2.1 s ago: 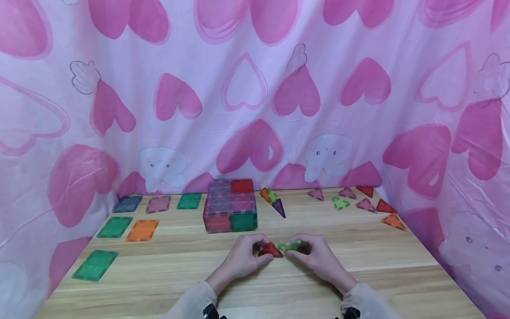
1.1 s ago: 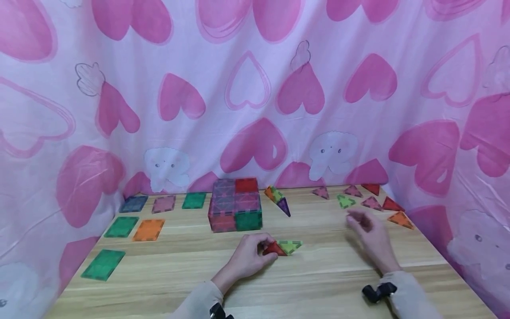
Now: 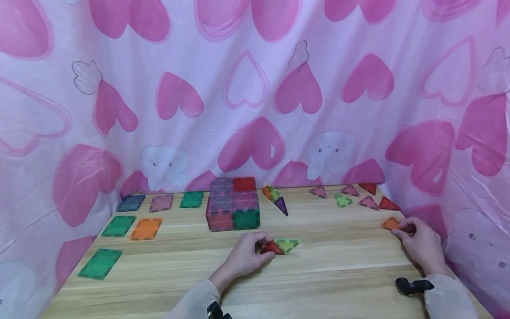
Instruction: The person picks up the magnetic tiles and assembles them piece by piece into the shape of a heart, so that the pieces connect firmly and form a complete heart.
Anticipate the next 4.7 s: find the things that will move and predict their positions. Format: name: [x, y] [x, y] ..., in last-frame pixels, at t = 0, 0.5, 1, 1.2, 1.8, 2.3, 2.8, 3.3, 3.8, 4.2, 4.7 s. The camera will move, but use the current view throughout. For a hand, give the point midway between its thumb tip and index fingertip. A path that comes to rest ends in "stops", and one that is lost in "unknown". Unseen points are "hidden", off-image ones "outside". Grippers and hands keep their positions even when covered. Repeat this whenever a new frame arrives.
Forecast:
red triangle tile: [272, 247] [271, 247] [272, 248] [272, 248] [271, 248] [299, 243] [325, 213] [314, 204] [298, 194] [289, 190] [289, 190]
lime green triangle tile: [286, 245] [286, 245] [286, 245] [286, 245] [286, 246] [312, 237] [338, 215] [324, 206] [307, 197] [298, 192] [299, 192]
orange triangle tile: [391, 224] [381, 233] [328, 241] [310, 250] [300, 251] [324, 240] [349, 226] [333, 217] [314, 207] [305, 202] [306, 203]
right hand: [401, 229] [388, 236] [334, 246] [317, 254] [306, 256] [331, 242] [356, 233] [339, 225] [319, 213] [312, 206] [344, 200]

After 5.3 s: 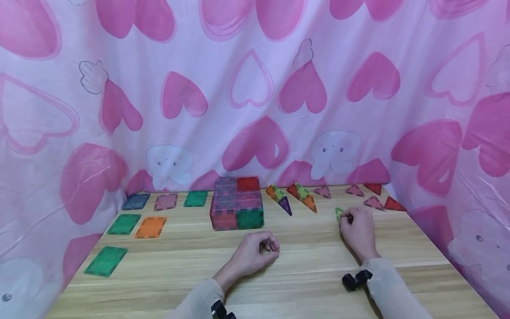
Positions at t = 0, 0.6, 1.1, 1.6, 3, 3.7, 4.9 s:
lime green triangle tile: [339, 214] [295, 241] [284, 246] [284, 250] [279, 246] stops
pink triangle tile: [374, 203] [374, 203] [374, 203] [373, 202] [368, 215] [322, 230] [293, 243]
right hand: [346, 218] [302, 248] [300, 244] [369, 209] [365, 214] [326, 233] [363, 210]

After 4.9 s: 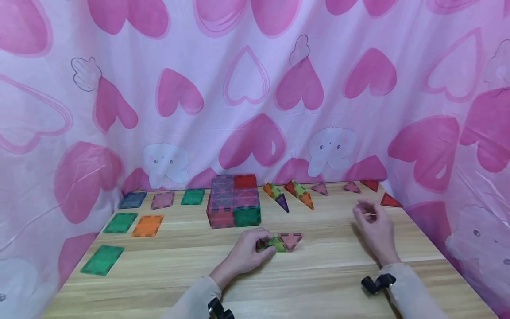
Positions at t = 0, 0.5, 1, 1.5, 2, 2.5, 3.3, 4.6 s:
lime green triangle tile: [276, 244] [276, 244] [276, 244] [276, 244] [276, 244] [275, 244] [276, 244] [342, 207]
pink triangle tile: [290, 240] [290, 240] [290, 240] [290, 240] [290, 240] [289, 240] [290, 242] [354, 210]
red triangle tile: [390, 201] [390, 201] [386, 207] [388, 217] [357, 224] [313, 242] [305, 245] [366, 220]
right hand: [360, 207] [400, 202] [384, 212] [383, 214] [350, 227] [306, 247] [301, 250] [365, 225]

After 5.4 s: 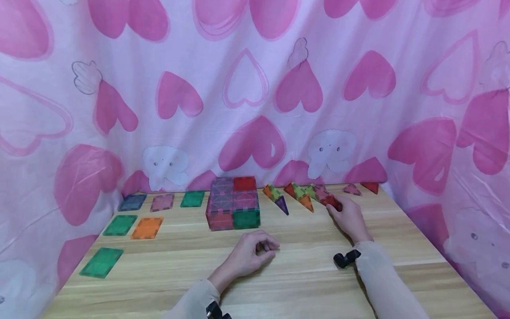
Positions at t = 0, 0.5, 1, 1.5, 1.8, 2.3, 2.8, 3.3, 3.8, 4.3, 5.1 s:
pink triangle tile: hidden hidden hidden hidden hidden [338, 196] [353, 215] [334, 235] [291, 260] [281, 266] [275, 254]
left hand: [278, 253] [278, 252] [278, 253] [278, 253] [278, 253] [278, 254] [278, 254] [277, 254] [282, 257] [284, 263] [280, 251]
right hand: [331, 204] [328, 201] [328, 197] [328, 202] [328, 203] [342, 210] [362, 225] [345, 242] [303, 267] [300, 262] [361, 201]

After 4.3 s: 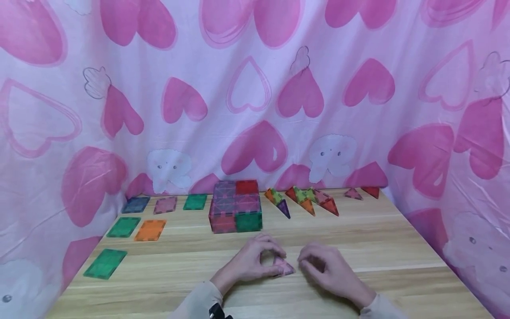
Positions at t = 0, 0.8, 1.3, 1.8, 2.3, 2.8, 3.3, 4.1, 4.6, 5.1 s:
pink triangle tile: [284, 267] [277, 255] [278, 259] [278, 259] [278, 259] [277, 257] [276, 255] [275, 251] stops
pink triangle tile: [353, 194] [353, 194] [352, 193] [355, 205] [358, 209] [365, 206] [372, 219] [295, 248] [287, 249] [288, 249]
left hand: [286, 265] [282, 253] [282, 261] [283, 263] [282, 264] [282, 263] [280, 260] [279, 256] stops
right hand: [302, 264] [362, 205] [355, 203] [356, 205] [359, 206] [366, 207] [374, 219] [296, 250] [287, 251] [317, 231]

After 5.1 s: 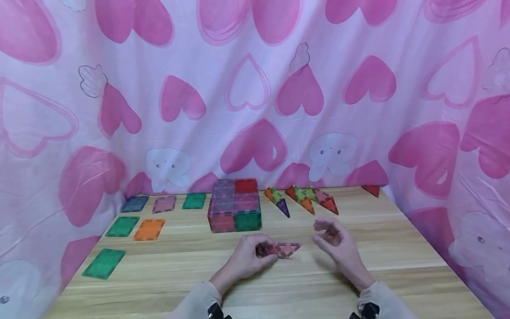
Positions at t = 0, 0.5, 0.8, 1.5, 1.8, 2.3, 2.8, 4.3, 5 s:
red triangle tile: [372, 190] [372, 190] [372, 190] [372, 189] [372, 202] [381, 209] [380, 217] [302, 253] [304, 253]
left hand: [279, 255] [279, 255] [278, 255] [279, 256] [279, 256] [279, 256] [278, 256] [278, 256] [266, 247]
right hand: [317, 231] [365, 207] [380, 199] [374, 200] [372, 205] [374, 211] [372, 218] [298, 260] [300, 260]

